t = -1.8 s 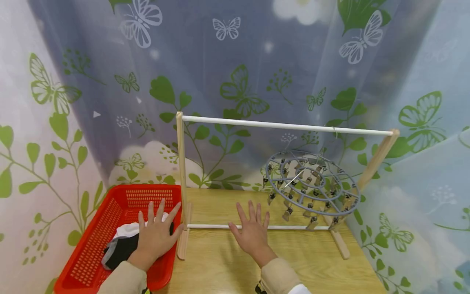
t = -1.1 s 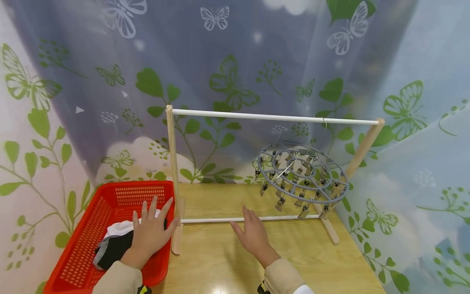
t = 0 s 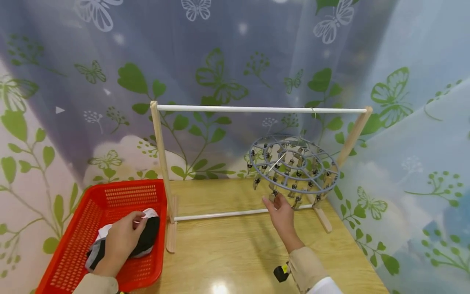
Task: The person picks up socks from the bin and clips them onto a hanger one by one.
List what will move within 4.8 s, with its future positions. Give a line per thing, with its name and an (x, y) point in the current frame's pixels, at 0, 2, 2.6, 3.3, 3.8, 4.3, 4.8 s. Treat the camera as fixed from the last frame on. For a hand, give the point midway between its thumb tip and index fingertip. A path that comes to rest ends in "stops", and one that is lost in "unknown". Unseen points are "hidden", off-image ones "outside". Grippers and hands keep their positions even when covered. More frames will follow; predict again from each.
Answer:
black sock: (140, 239) (134, 231) (164, 211) (184, 211) (215, 229) (232, 228) (242, 228)
left hand: (150, 215) (133, 216) (159, 203) (184, 210) (218, 207) (234, 209) (244, 210)

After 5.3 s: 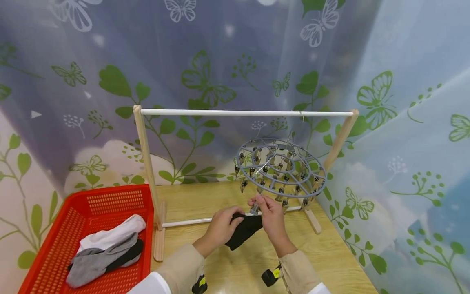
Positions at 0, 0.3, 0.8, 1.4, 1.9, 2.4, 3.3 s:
black sock: (243, 231) (246, 228) (245, 228) (244, 223) (241, 227) (238, 222) (243, 210)
left hand: (244, 213) (246, 209) (247, 205) (246, 203) (244, 204) (237, 204) (220, 207)
right hand: (253, 195) (253, 194) (252, 195) (250, 194) (254, 196) (251, 211) (261, 193)

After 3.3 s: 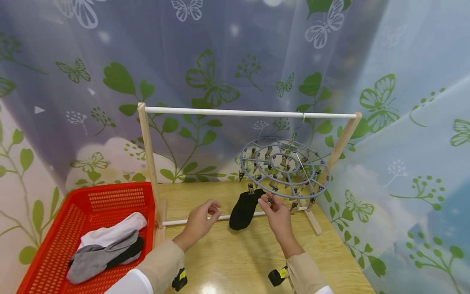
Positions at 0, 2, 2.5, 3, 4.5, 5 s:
gray sock: (99, 258) (99, 258) (111, 249) (123, 241) (158, 218) (181, 205)
left hand: (222, 207) (128, 227) unknown

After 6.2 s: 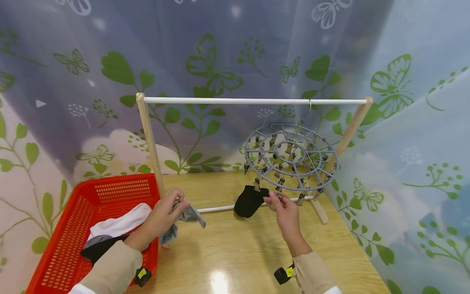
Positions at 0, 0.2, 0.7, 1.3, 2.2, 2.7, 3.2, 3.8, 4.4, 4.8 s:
gray sock: (184, 217) (186, 223) (186, 224) (207, 225) (235, 230) (237, 232) (243, 232) (247, 230) (248, 228) (247, 227)
left hand: (189, 202) (197, 204) (202, 216) (212, 214) (244, 210) (249, 216) (253, 214) (256, 211) (254, 204) (254, 201)
right hand: (268, 191) (269, 191) (266, 192) (266, 193) (265, 193) (262, 193) (261, 193) stops

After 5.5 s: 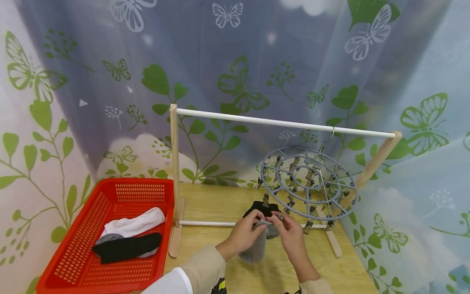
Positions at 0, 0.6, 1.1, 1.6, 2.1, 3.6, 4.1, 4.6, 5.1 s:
gray sock: (256, 244) (248, 242) (245, 238) (241, 233) (268, 222) stops
black sock: (128, 248) (128, 248) (128, 248) (128, 248) (128, 248) hidden hidden (137, 244) (170, 218)
left hand: (265, 219) (259, 219) (255, 219) (249, 220) (215, 210) unknown
right hand: (270, 210) (276, 216) (277, 221) (279, 209) (295, 208) stops

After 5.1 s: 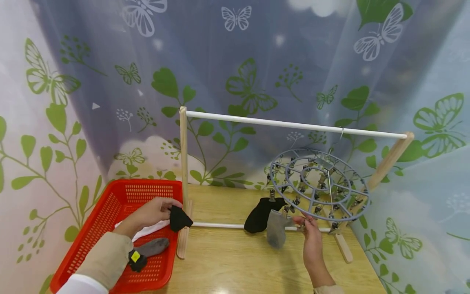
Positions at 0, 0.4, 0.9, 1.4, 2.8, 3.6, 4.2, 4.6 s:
black sock: (179, 219) (197, 210) (210, 212) (219, 220) (262, 240) (273, 242) (278, 244) (275, 246)
left hand: (180, 208) (199, 202) (211, 203) (222, 205) (264, 223) (271, 222) (275, 220) (275, 219)
right hand: (301, 211) (298, 211) (295, 214) (292, 215) (286, 216) stops

